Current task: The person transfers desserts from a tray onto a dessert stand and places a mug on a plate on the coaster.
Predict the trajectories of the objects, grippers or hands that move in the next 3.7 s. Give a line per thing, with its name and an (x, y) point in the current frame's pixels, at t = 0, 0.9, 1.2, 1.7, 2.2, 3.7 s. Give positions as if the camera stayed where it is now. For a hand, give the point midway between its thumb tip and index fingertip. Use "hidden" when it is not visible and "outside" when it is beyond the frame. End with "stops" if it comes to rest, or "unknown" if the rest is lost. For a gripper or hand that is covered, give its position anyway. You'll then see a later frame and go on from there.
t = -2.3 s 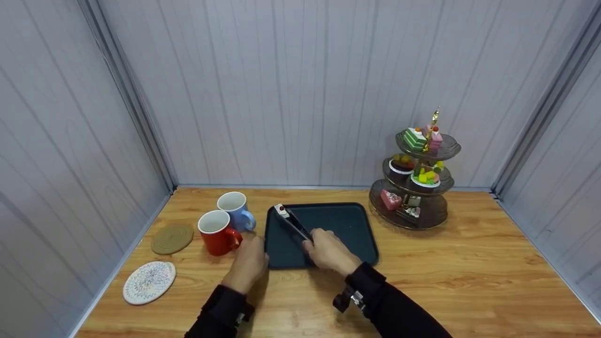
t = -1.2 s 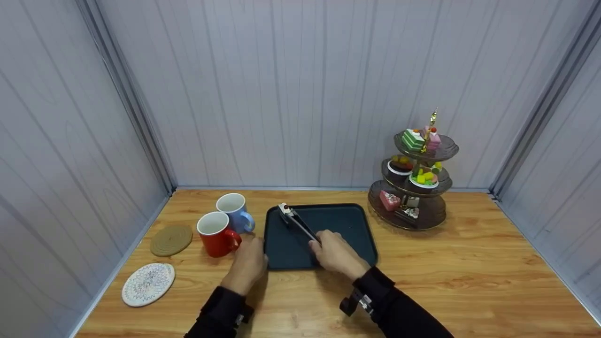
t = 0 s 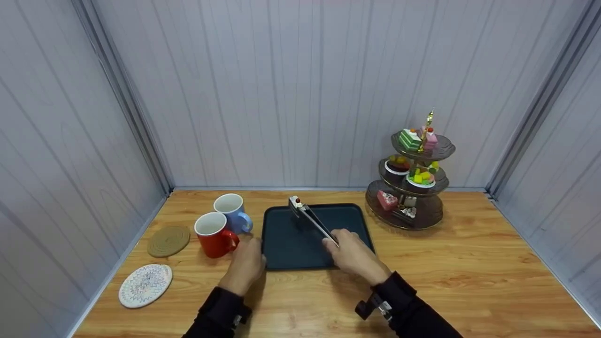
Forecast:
chocolate layer cake slice with cherry: (296, 205) (310, 199) (315, 197) (323, 192) (331, 186) (383, 150)
metal serving tongs: (316, 223) (332, 220) (338, 218) (350, 213) (360, 207) (417, 177)
right hand: (324, 244) (339, 241) (344, 239) (358, 234) (372, 227) (429, 202)

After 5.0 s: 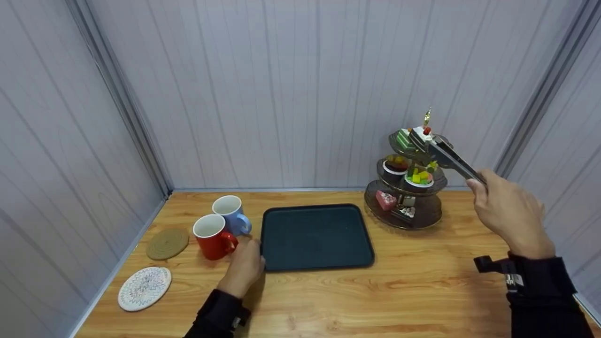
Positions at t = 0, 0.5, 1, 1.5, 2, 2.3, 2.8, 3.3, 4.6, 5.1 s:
metal serving tongs: (454, 161) (459, 160) (460, 160) (462, 163) (461, 168) (462, 169) (456, 172) (440, 175) (378, 205) (369, 216)
right hand: (465, 181) (471, 182) (472, 181) (471, 185) (470, 189) (469, 191) (463, 191) (445, 191) (386, 212) (374, 222)

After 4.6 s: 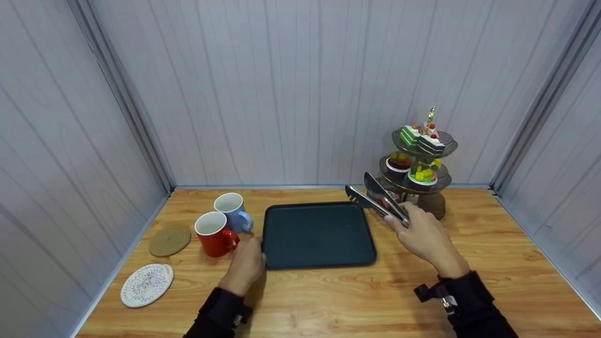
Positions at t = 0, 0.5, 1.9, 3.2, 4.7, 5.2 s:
metal serving tongs: (380, 203) (371, 214) (354, 229) (348, 230) (354, 228) (354, 228)
left hand: (257, 247) (257, 247) (258, 248) (261, 245) (256, 258) (234, 265)
right hand: (388, 210) (376, 220) (363, 234) (362, 242) (361, 237) (354, 237)

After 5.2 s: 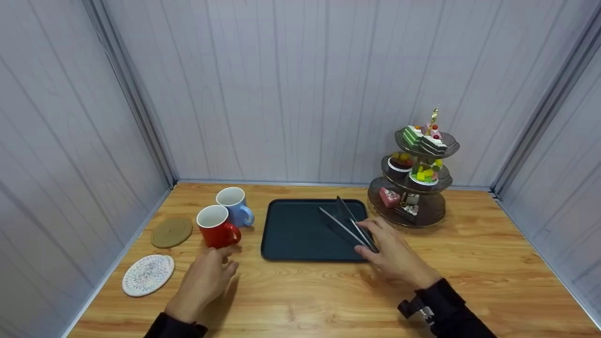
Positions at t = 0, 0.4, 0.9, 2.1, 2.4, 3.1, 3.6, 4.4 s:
white speckled round coaster: (148, 275) (148, 275) (136, 275) (156, 267) (157, 267) (178, 268) (199, 268) (230, 271)
left hand: (235, 258) (211, 258) (178, 258) (167, 265) (170, 267) (186, 269) (205, 274) (236, 280)
right hand: (354, 234) (349, 233) (345, 234) (329, 237) (325, 238) (315, 242) (309, 245) (296, 254)

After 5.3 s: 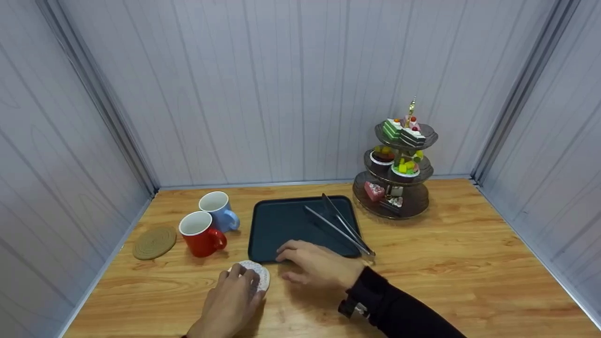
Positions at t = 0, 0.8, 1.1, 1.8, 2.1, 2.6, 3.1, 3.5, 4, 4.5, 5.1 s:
white speckled round coaster: (251, 277) (260, 277) (263, 277) (271, 281) (275, 282) (287, 283) (300, 283) (311, 281) (327, 280) (343, 280) (344, 281)
left hand: (257, 288) (268, 291) (269, 291) (270, 293) (274, 293) (283, 293) (293, 293) (305, 291) (320, 289) (335, 289) (335, 286)
right hand: (278, 267) (274, 282) (276, 283) (282, 285) (284, 284) (295, 286) (306, 287) (317, 286) (333, 285) (351, 287) (345, 288)

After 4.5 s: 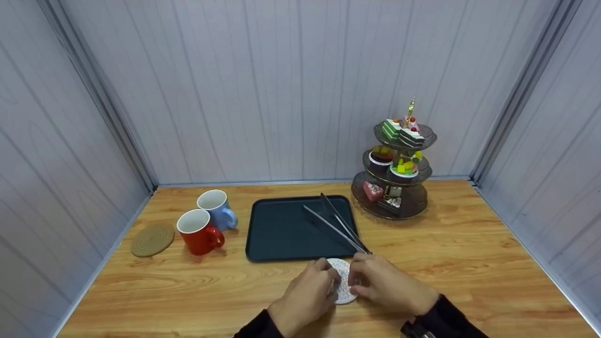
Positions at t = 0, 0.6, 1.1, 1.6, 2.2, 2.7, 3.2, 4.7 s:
white speckled round coaster: (340, 280) (340, 281) (346, 283) (356, 283) (370, 281) (381, 278) (392, 266) (422, 240)
left hand: (331, 288) (332, 285) (323, 282) (315, 273) (302, 265) (291, 262) (281, 260) (255, 248)
right hand: (347, 287) (342, 287) (347, 288) (360, 288) (375, 284) (386, 281) (396, 270) (425, 245)

